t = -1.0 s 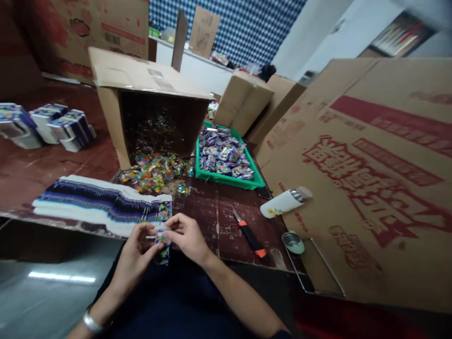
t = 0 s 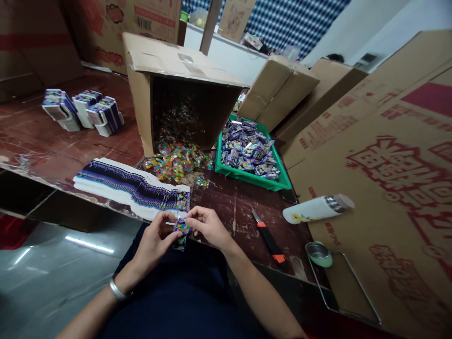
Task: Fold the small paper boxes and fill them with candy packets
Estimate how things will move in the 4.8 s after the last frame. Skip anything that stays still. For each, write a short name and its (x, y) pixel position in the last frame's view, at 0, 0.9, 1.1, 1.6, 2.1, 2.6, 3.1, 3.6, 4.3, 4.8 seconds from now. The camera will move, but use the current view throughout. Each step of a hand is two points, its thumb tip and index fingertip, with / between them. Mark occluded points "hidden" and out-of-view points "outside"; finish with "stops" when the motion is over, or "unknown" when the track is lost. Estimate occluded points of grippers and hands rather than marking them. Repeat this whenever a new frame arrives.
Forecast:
small purple paper box: (182, 234) (183, 231) (183, 232) (181, 234) (181, 237) (181, 235) (180, 237) (180, 232) (243, 177) hidden
left hand: (223, 234)/(216, 224) (222, 236)/(221, 227) (222, 236)/(222, 228) (221, 237)/(221, 228) (222, 234)/(223, 220) (222, 232)/(220, 221) (221, 230)/(214, 221) (221, 233)/(215, 220) (214, 225)/(213, 215) (212, 232)/(219, 224)
right hand: (224, 222)/(227, 223) (229, 227)/(224, 231) (229, 227)/(225, 232) (230, 227)/(227, 234) (228, 222)/(229, 220) (232, 219)/(233, 219) (226, 227)/(228, 220) (223, 220)/(227, 223) (276, 189)/(297, 177) (278, 188)/(278, 183)

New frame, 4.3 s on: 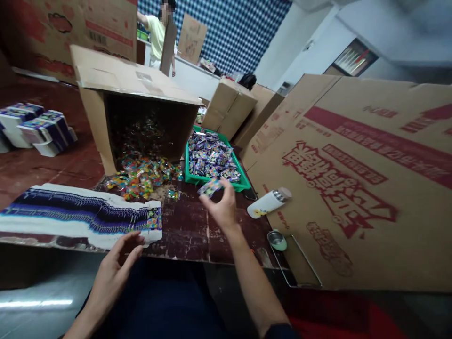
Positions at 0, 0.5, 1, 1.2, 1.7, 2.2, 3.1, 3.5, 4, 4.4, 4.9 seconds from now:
small purple paper box: (153, 219) (153, 219) (144, 234) (147, 233) (151, 236) (156, 238) (149, 260) (142, 282) (138, 280) (149, 273) (148, 273)
left hand: (183, 248)/(182, 236) (182, 255)/(191, 244) (182, 258)/(192, 246) (183, 258)/(192, 246) (182, 259)/(192, 247) (183, 243)/(186, 238) (192, 244)/(210, 240) (191, 264)/(212, 251) (204, 251)/(206, 254) (205, 252)/(195, 229) (201, 252)/(194, 239)
right hand: (244, 197)/(260, 183) (246, 195)/(246, 190) (200, 211)/(197, 200) (204, 212)/(202, 203) (208, 210)/(213, 205) (214, 208)/(216, 214) (211, 219)/(209, 217) (208, 241)/(206, 223) (207, 250)/(212, 232) (208, 237)/(211, 225) (207, 239)/(210, 236)

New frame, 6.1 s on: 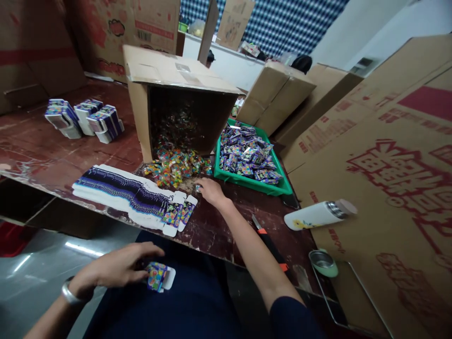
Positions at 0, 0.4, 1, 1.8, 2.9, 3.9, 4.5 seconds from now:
small purple paper box: (158, 277) (178, 230) (183, 231) (186, 234) (182, 237) hidden hidden
clear candy packet: (198, 186) (203, 192) (186, 216) hidden hidden hidden hidden
left hand: (190, 276)/(205, 260) (218, 235)/(216, 227) (224, 237)/(223, 231) (226, 237)/(223, 217) (221, 235)/(220, 221) (212, 242)/(220, 233) (208, 242)/(217, 231)
right hand: (242, 191)/(235, 187) (248, 192)/(250, 196) (234, 213)/(232, 212) (231, 220)/(233, 223) (223, 236)/(224, 226) (246, 209)/(242, 205) (226, 200)/(226, 203)

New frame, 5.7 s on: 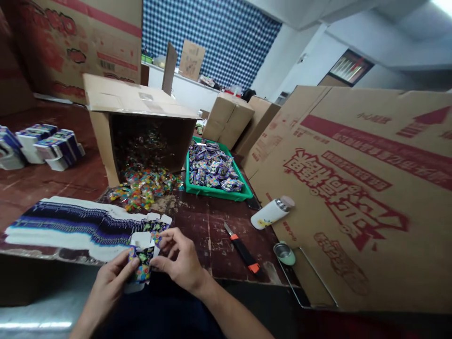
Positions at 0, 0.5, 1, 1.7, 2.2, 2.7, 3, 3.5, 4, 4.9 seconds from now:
small purple paper box: (143, 262) (151, 258) (147, 264) (139, 285) outside (120, 294) (143, 274) (139, 261) (146, 253) (156, 259)
clear candy packet: hidden hidden hidden hidden hidden hidden hidden (170, 194) (159, 226) hidden
pile of colorful candy packets: (144, 187) (144, 187) (144, 187) (144, 187) (135, 193) (137, 192) (136, 197) (147, 193) stops
left hand: (184, 261)/(189, 251) (189, 262)/(184, 241) (186, 265)/(175, 249) (190, 268)/(188, 255) (158, 337)/(177, 310) (176, 287)/(181, 279) (198, 268)/(202, 255) (187, 252)/(186, 241) (191, 253)/(189, 241) (195, 255)/(193, 243)
right hand: (190, 262)/(199, 243) (192, 248)/(193, 240) (186, 253)/(191, 249) (190, 265)/(192, 262) (183, 201)/(181, 189) (184, 201)/(184, 192) (199, 200)/(192, 196) (213, 190)/(215, 191) (209, 219)/(207, 220) (196, 244)/(196, 247)

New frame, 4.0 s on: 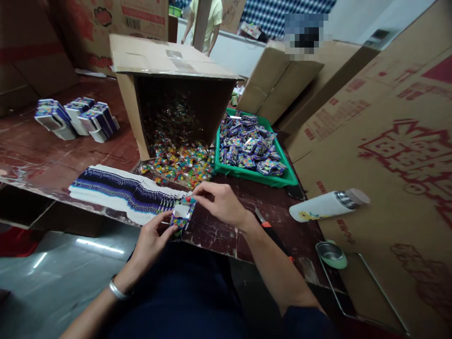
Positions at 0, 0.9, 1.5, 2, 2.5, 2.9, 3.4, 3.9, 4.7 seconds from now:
small purple paper box: (180, 220) (188, 227) (181, 230) (177, 231) hidden hidden hidden hidden hidden
small purple paper box: hidden hidden hidden hidden (188, 209) (188, 209) (187, 214) (175, 240) (176, 229)
left hand: (219, 227)/(217, 216) (222, 231)/(220, 218) (220, 232)/(216, 216) (214, 223)/(212, 210) (220, 240)/(226, 232) (220, 242)/(225, 229) (213, 235)/(217, 222) (213, 246)/(226, 223) (216, 231)/(206, 210)
right hand: (237, 199)/(235, 200) (223, 221)/(224, 224) (220, 217)/(225, 220) (219, 255)/(216, 211) (273, 135)/(285, 119) (245, 194)/(241, 195) (241, 197)/(242, 200) (223, 233)/(222, 211) (222, 221)/(224, 208)

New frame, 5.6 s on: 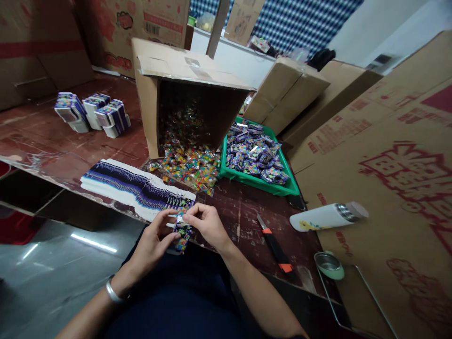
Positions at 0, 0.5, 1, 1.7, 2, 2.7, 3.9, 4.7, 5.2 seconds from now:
small purple paper box: (181, 234) (181, 252) (167, 233) (182, 225) (185, 232) (182, 232) hidden hidden hidden
small purple paper box: hidden (186, 208) (186, 208) (186, 208) (186, 208) (186, 208) (186, 208) (179, 247) (178, 245)
left hand: (220, 234)/(218, 216) (221, 244)/(217, 237) (206, 241)/(205, 236) (224, 231)/(218, 210) (227, 233)/(220, 218) (222, 233)/(221, 217) (218, 245)/(225, 228) (215, 244)/(226, 242) (223, 243)/(229, 235)
right hand: (223, 218)/(228, 221) (237, 202)/(237, 199) (251, 186)/(250, 189) (228, 221)/(227, 211) (231, 218)/(232, 215) (227, 217)/(230, 226) (233, 197)/(229, 193) (231, 219)/(230, 223) (221, 247)/(231, 240)

